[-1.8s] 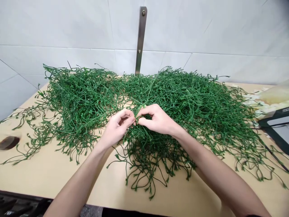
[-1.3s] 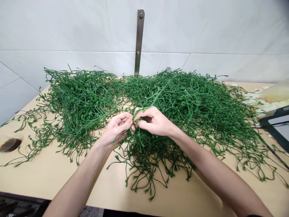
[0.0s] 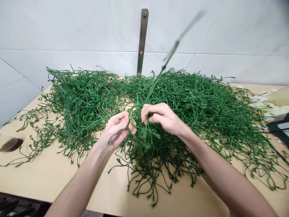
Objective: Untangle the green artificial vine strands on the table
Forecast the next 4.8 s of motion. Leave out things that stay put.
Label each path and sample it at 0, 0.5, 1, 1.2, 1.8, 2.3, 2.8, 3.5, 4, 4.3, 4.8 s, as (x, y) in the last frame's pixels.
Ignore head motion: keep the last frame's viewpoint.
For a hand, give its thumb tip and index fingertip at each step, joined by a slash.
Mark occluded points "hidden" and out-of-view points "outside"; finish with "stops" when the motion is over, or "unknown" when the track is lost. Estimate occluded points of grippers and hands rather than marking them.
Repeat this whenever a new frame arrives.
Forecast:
green artificial vine strand: (148, 96) (140, 101) (141, 104) (144, 106) (142, 105) (126, 104) (130, 103) (130, 104) (130, 102) (132, 101) (145, 103)
left hand: (134, 120)/(131, 124) (132, 114)/(130, 115) (138, 119)/(134, 127) (143, 124)/(135, 132) (139, 125)/(132, 129) (129, 116)/(132, 116) (135, 124)/(132, 119) (139, 125)/(133, 117) (138, 125)/(132, 119) (139, 124)/(133, 119) (140, 128)/(140, 121)
right hand: (148, 118)/(144, 124) (136, 120)/(135, 120) (138, 122)/(142, 127) (140, 126)/(147, 132) (145, 123)/(143, 132) (140, 118)/(133, 118) (138, 117)/(136, 124) (138, 125)/(136, 128) (137, 123)/(137, 126) (138, 123)/(137, 127) (135, 126)/(138, 130)

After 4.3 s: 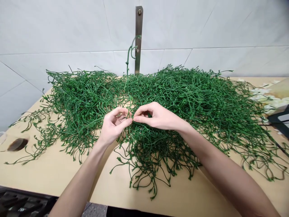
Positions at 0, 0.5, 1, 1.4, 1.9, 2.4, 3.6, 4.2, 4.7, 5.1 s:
green artificial vine strand: (128, 98) (141, 100) (141, 98) (140, 99) (133, 98) (141, 100) (120, 98) (123, 99) (135, 101) (132, 100)
left hand: (135, 120)/(130, 115) (137, 123)/(136, 117) (137, 122)/(134, 117) (136, 120)/(133, 117) (134, 118)/(130, 121) (135, 119)/(128, 128) (127, 109)/(121, 117) (130, 109)/(124, 120) (136, 114)/(129, 124) (135, 114)/(129, 122)
right hand: (134, 119)/(135, 123) (132, 121)/(135, 125) (135, 121)/(136, 126) (136, 121)/(140, 127) (134, 121)/(143, 125) (137, 125)/(143, 129) (146, 99)/(141, 102) (133, 117)/(133, 117) (135, 118)/(136, 124) (137, 117)/(135, 124)

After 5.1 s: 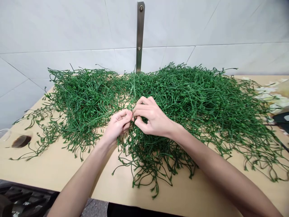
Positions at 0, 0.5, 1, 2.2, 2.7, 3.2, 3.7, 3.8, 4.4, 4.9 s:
green artificial vine strand: (133, 98) (113, 99) (122, 103) (130, 106) (132, 109) (132, 108) (129, 106) (128, 106) (131, 108) (132, 108)
left hand: (135, 112)/(130, 121) (119, 102)/(122, 103) (125, 106)/(130, 103) (133, 114)/(133, 110) (136, 116)/(136, 117) (135, 114)/(131, 123) (132, 110)/(127, 110) (131, 109)/(127, 110) (135, 113)/(132, 114) (135, 114)/(133, 114)
right hand: (137, 115)/(136, 122) (133, 116)/(133, 118) (134, 113)/(132, 115) (136, 112)/(137, 116) (137, 114)/(140, 120) (141, 115)/(139, 121) (133, 117)/(133, 114) (132, 119)/(132, 112) (132, 117)/(136, 114) (135, 123)/(136, 118)

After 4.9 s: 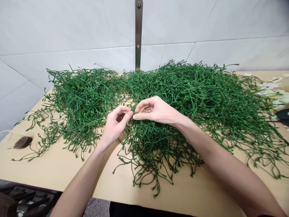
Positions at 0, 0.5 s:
right hand: (134, 122)/(136, 117) (137, 116)/(137, 121)

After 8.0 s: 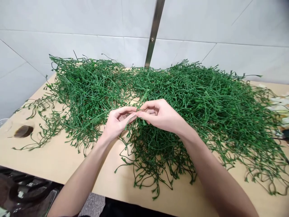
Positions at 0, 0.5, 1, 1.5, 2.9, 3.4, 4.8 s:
green artificial vine strand: (141, 101) (146, 102) (142, 101) (146, 98) (141, 101) (142, 104) (146, 102)
left hand: (141, 118)/(137, 112) (142, 116)/(139, 119) (142, 118)/(137, 120) (140, 112)/(137, 111) (144, 121)/(143, 120) (140, 112)/(139, 112) (143, 115)/(141, 115)
right hand: (136, 117)/(140, 119) (140, 116)/(144, 122) (144, 117)/(144, 125) (146, 108)/(153, 120) (154, 111)/(144, 118) (141, 117)/(143, 122) (144, 115)/(152, 119)

